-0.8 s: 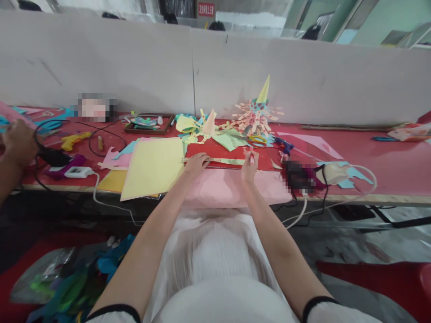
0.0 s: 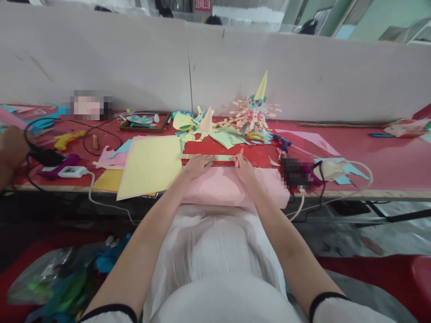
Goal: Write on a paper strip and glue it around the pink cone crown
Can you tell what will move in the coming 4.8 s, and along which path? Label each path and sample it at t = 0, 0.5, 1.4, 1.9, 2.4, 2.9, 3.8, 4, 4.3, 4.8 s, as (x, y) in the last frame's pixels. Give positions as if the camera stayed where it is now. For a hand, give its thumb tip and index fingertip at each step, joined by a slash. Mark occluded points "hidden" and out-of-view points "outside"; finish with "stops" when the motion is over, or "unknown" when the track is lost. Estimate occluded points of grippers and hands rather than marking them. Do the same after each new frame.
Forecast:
red pen: (240, 156) (252, 155) (251, 163) (248, 162) (240, 162) (250, 164) (250, 162) (251, 162) (251, 161) (240, 156)
right hand: (237, 161)/(232, 160) (247, 159)/(241, 155) (244, 165)/(242, 166) (240, 166)/(238, 167) (234, 170)/(229, 165) (244, 168)/(241, 167) (243, 166)/(242, 161) (244, 166)/(242, 163) (242, 167)/(242, 162) (237, 156)/(234, 150)

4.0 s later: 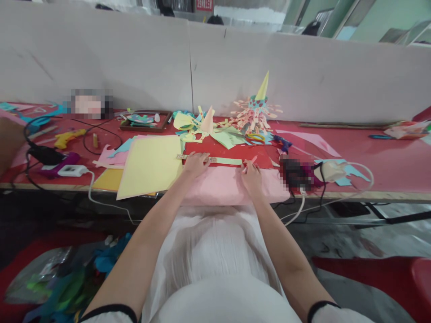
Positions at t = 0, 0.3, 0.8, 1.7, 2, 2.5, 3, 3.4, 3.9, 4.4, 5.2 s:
light green paper strip with red writing: (211, 160) (211, 160) (208, 161) (201, 163) stops
red pen: (251, 162) (251, 162) (241, 157) (234, 157) (238, 157) (237, 151) stops
left hand: (209, 159)/(209, 154) (210, 161)/(209, 155) (209, 161)/(207, 158) (216, 167)/(219, 165) (222, 172)/(223, 165) stops
right hand: (245, 167)/(243, 163) (242, 167)/(242, 162) (238, 157)/(235, 151) (225, 147)/(222, 152) (227, 146)/(225, 151) (227, 147)/(227, 158) (223, 150)/(226, 158) stops

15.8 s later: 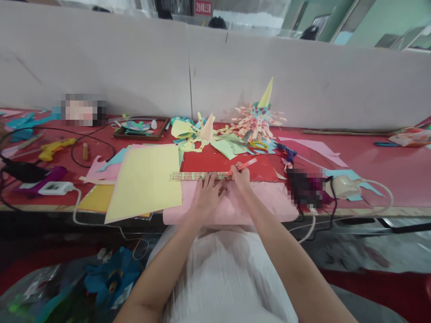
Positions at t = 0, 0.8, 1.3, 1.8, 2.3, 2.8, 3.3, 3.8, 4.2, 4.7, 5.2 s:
light green paper strip with red writing: (203, 176) (208, 173) (207, 172) (210, 166) (211, 168) (211, 167) (211, 167) (212, 166) stops
red pen: (244, 165) (242, 165) (243, 166) (246, 159) (245, 159) (244, 160) (246, 159) (250, 157) (251, 155) (242, 157) (243, 157)
left hand: (224, 189)/(223, 179) (224, 189)/(223, 177) (227, 188)/(226, 174) (230, 181)/(228, 168) (227, 181)/(230, 179) (227, 180)/(230, 174) (227, 180)/(230, 174) (229, 180)/(230, 173) (232, 179)/(234, 170) (229, 178)/(229, 172) (228, 177)/(229, 172)
right hand: (232, 166)/(236, 171) (229, 160)/(230, 169) (234, 162)/(232, 166) (234, 155)/(235, 161) (233, 155)/(237, 162) (232, 156)/(236, 163) (233, 157)/(237, 163) (237, 153)/(240, 160) (240, 150)/(241, 158) (230, 153)/(235, 160) (230, 154)/(235, 161)

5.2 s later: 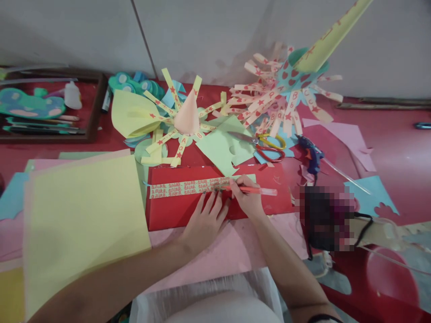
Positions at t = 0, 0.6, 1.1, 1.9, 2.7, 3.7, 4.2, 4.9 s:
red pen: (251, 190) (252, 190) (254, 189) (256, 188) (256, 188) (259, 187) stops
right hand: (231, 181)/(237, 192) (232, 181)/(240, 192) (234, 179)/(241, 190) (236, 179)/(243, 191) (237, 178)/(243, 190) (238, 177)/(244, 192) stops

